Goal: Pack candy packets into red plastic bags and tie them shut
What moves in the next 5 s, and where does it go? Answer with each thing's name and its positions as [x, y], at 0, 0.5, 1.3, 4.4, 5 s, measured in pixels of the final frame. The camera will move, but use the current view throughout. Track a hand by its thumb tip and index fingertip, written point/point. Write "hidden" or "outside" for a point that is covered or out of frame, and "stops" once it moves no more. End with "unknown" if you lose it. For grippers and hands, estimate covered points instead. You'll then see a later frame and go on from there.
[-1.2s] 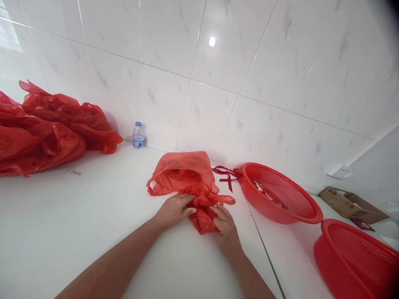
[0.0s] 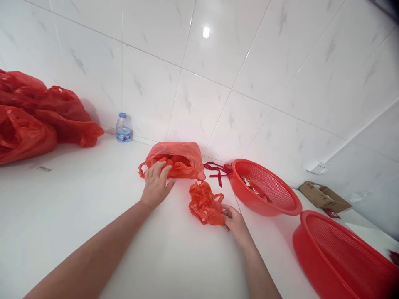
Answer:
red plastic bag: [206, 204] [230, 193] [198, 199] [204, 216] [194, 212]
left hand: [174, 180]/[172, 167] [193, 205]/[194, 212] [194, 193]/[198, 192] [186, 207]/[184, 210] [173, 200]/[174, 196]
right hand: [221, 214]/[219, 206] [241, 207]/[243, 208] [205, 217]/[203, 208] [202, 226]/[202, 216] [262, 212]/[262, 197]

